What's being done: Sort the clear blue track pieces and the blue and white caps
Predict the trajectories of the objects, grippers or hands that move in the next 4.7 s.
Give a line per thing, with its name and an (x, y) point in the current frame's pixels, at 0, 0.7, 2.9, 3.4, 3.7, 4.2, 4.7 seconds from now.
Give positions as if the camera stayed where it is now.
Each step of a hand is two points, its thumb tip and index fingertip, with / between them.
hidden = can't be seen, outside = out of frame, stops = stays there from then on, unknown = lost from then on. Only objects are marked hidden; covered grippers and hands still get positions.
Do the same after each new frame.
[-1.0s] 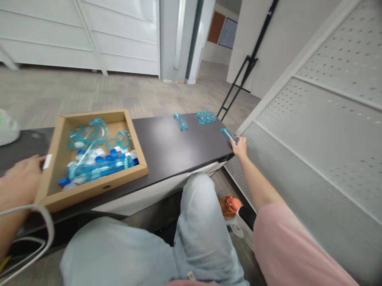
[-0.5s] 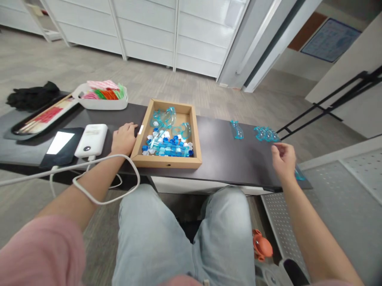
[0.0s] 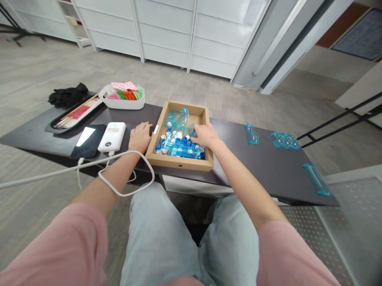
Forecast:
curved clear blue track piece: (193, 130) (261, 129) (270, 137) stops
right hand: (191, 138)/(193, 132) (255, 137)/(256, 135) (259, 146)/(262, 136) (264, 145)/(276, 136) (292, 140)/(293, 143) (194, 148)/(193, 143) (180, 151)/(178, 143)

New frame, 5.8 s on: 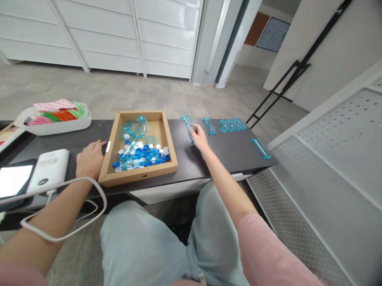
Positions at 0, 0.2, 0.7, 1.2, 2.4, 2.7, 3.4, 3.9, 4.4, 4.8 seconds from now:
short straight clear blue track piece: (189, 129) (193, 134) (191, 134) (201, 127) stops
curved clear blue track piece: (128, 129) (128, 129) (128, 129) (128, 129) (128, 129) (128, 129) (127, 112) (152, 98) (224, 131) (216, 132)
right hand: (187, 127)/(188, 126) (195, 134)/(196, 129) (192, 145)/(191, 139) (195, 137)/(201, 130) (187, 130)/(187, 126) (139, 131)/(132, 127) (133, 129)/(133, 123) (152, 114)/(157, 111) (221, 133)/(223, 133) (218, 138)/(218, 136)

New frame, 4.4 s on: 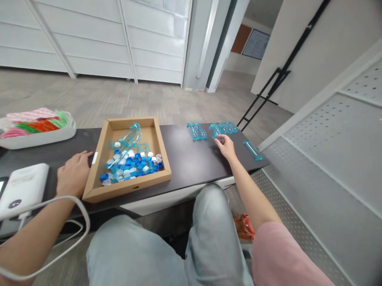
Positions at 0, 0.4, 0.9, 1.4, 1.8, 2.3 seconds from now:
curved clear blue track piece: (216, 134) (208, 136) (207, 132) (204, 131) stops
right hand: (214, 137)/(216, 136) (211, 142)/(211, 139) (208, 139)/(208, 136) (202, 138)/(202, 136) (200, 139)/(200, 138) (201, 140)/(200, 135)

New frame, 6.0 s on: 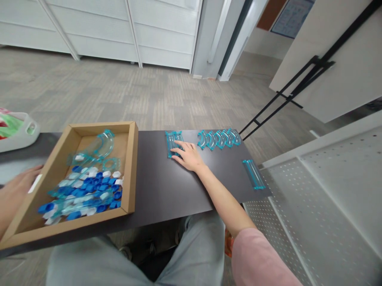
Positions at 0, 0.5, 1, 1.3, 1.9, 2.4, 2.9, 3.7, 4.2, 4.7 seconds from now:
short straight clear blue track piece: (170, 143) (180, 138) (179, 140) (179, 140) (179, 140) (179, 140) (179, 140) (179, 140) (178, 139) (171, 142)
short straight clear blue track piece: (178, 140) (187, 135) (188, 140) (188, 140) (188, 140) (188, 140) (188, 140) (188, 140) (186, 137) (179, 142)
curved clear blue track piece: (108, 145) (108, 145) (108, 145) (108, 145) (108, 140) (105, 146) (200, 168) (206, 172) (209, 175) (213, 178)
right hand: (173, 156)/(171, 150) (181, 150)/(179, 146) (177, 146)/(175, 144) (111, 148)/(111, 141) (106, 140)/(107, 133) (104, 148)/(106, 134) (204, 174)/(201, 165) (205, 178)/(205, 170) (179, 153)/(182, 143) (176, 158)/(179, 148)

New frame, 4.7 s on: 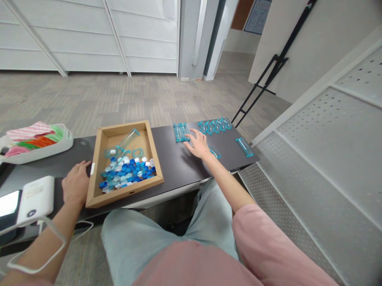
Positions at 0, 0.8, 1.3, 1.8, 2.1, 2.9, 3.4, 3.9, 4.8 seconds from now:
curved clear blue track piece: (215, 153) (202, 143) (196, 137) (193, 132) (193, 129) (197, 127) stops
right hand: (185, 143)/(185, 136) (199, 149)/(199, 143) (196, 144)/(195, 138) (194, 140)/(193, 135) (192, 136)/(193, 132) (196, 135)/(195, 128) (197, 135)/(196, 128) (186, 140)/(184, 133) (184, 144)/(182, 139)

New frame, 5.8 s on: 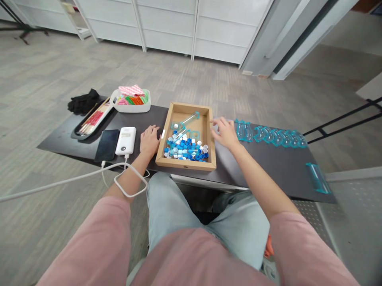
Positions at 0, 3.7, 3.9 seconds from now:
long straight clear blue track piece: (189, 120) (307, 172) (309, 172)
right hand: (211, 129)/(208, 122) (301, 179)/(308, 176) (296, 175)/(310, 170)

